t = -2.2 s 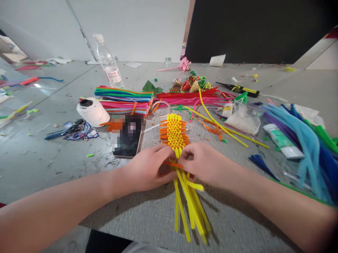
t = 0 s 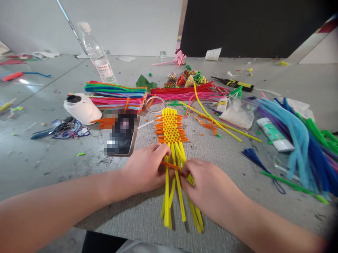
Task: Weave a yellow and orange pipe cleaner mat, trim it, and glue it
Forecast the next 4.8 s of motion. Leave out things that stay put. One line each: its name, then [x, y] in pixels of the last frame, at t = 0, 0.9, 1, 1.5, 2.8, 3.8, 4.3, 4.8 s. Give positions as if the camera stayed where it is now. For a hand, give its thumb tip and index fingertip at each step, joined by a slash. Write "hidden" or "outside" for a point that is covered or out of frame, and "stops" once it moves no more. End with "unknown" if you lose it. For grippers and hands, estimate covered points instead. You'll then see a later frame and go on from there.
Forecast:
left hand: [170, 170]/[166, 159] [173, 170]/[167, 158] [172, 169]/[167, 158] [170, 167]/[168, 158] [174, 173]/[164, 160] [173, 174]/[164, 163] [173, 174]/[164, 164] [178, 176]/[165, 165]
right hand: [181, 174]/[186, 182] [183, 172]/[185, 166] [181, 170]/[186, 166] [181, 166]/[182, 170] [184, 173]/[185, 165] [189, 165]/[180, 166] [186, 169]/[180, 169] [185, 174]/[187, 168]

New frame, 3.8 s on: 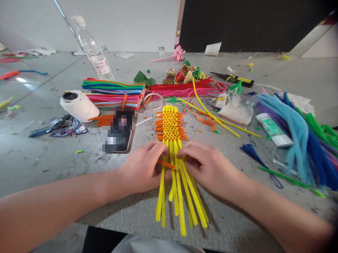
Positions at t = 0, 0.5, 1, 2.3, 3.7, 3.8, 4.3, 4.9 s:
short orange pipe cleaner: [166, 164] [167, 165] [170, 166] [173, 169] [166, 166] [164, 164] [171, 163] [147, 169]
left hand: [171, 170]/[162, 159] [171, 170]/[162, 160] [176, 172]/[163, 161] [171, 175]/[166, 162] [176, 178]/[163, 161] [174, 178]/[161, 159] [183, 190]/[166, 163] [154, 173]/[149, 166]
right hand: [187, 161]/[177, 162] [184, 165]/[178, 165] [183, 170]/[185, 164] [190, 170]/[192, 173] [186, 175]/[187, 164] [186, 175]/[187, 163] [171, 162]/[167, 156] [171, 157]/[173, 151]

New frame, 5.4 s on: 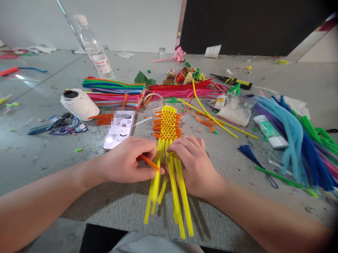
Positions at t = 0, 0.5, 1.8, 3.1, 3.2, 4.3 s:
yellow and orange woven pipe cleaner mat: [168, 138] [168, 136] [163, 133] [165, 134] [165, 134] [166, 130]
short orange pipe cleaner: [149, 162] [157, 180] [154, 167] [177, 186] [175, 185] [171, 158]
left hand: [159, 168]/[144, 163] [164, 175]/[147, 176] [160, 170]/[147, 164] [162, 183]/[151, 169] [161, 182]/[151, 170] [156, 159]/[159, 162]
right hand: [166, 163]/[168, 156] [171, 158]/[180, 162] [166, 167]/[170, 178] [195, 191]/[200, 190] [190, 188]/[195, 190] [174, 159]/[172, 154]

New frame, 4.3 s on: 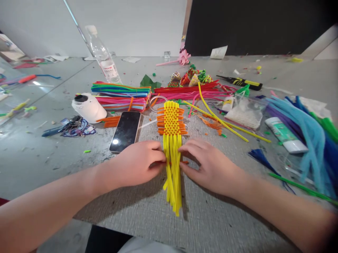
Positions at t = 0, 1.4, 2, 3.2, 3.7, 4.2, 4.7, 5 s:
yellow and orange woven pipe cleaner mat: [172, 134] [174, 137] [175, 144] [175, 146] stops
left hand: [162, 163]/[164, 166] [164, 150]/[163, 152] [165, 163]/[162, 166] [166, 159]/[165, 161] [168, 161]/[166, 158] [167, 159]/[167, 159] stops
right hand: [180, 163]/[178, 158] [181, 161]/[180, 152] [182, 166]/[185, 159] [182, 160]/[187, 164] [179, 161]/[186, 160] [180, 161]/[181, 157] [179, 162]/[181, 157] [178, 159]/[183, 159]

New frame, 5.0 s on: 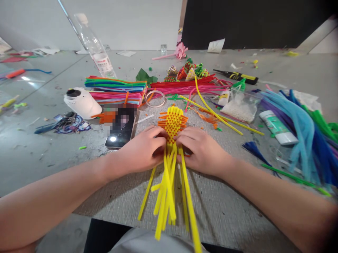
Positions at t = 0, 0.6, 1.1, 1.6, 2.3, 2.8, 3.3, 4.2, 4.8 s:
left hand: [165, 152]/[161, 154] [162, 148]/[164, 152] [163, 150]/[165, 151] [162, 149]/[164, 151] [162, 147]/[165, 148] [163, 147]/[164, 148] [163, 146]/[163, 149] [162, 145]/[165, 147] [162, 143]/[166, 143]
right hand: [175, 153]/[179, 152] [178, 150]/[182, 151] [184, 157]/[185, 159] [181, 148]/[179, 151] [179, 146]/[179, 151] [176, 149]/[177, 148] [177, 148]/[181, 148] [172, 144]/[176, 147] [176, 137]/[177, 142]

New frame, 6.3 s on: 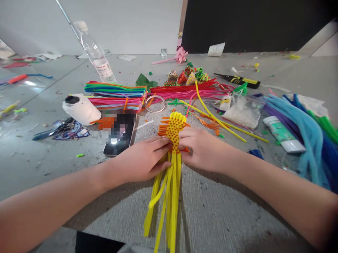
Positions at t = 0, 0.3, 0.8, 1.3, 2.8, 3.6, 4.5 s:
left hand: [169, 162]/[173, 150] [160, 161]/[171, 156] [160, 165]/[168, 163] [158, 165]/[169, 164] [157, 167]/[170, 163] [157, 166]/[176, 161] [159, 166]/[173, 163]
right hand: [182, 151]/[187, 157] [176, 154]/[177, 156] [175, 155]/[178, 159] [175, 154]/[182, 158] [178, 162]/[179, 164] [177, 159]/[178, 163] [176, 159]/[180, 164]

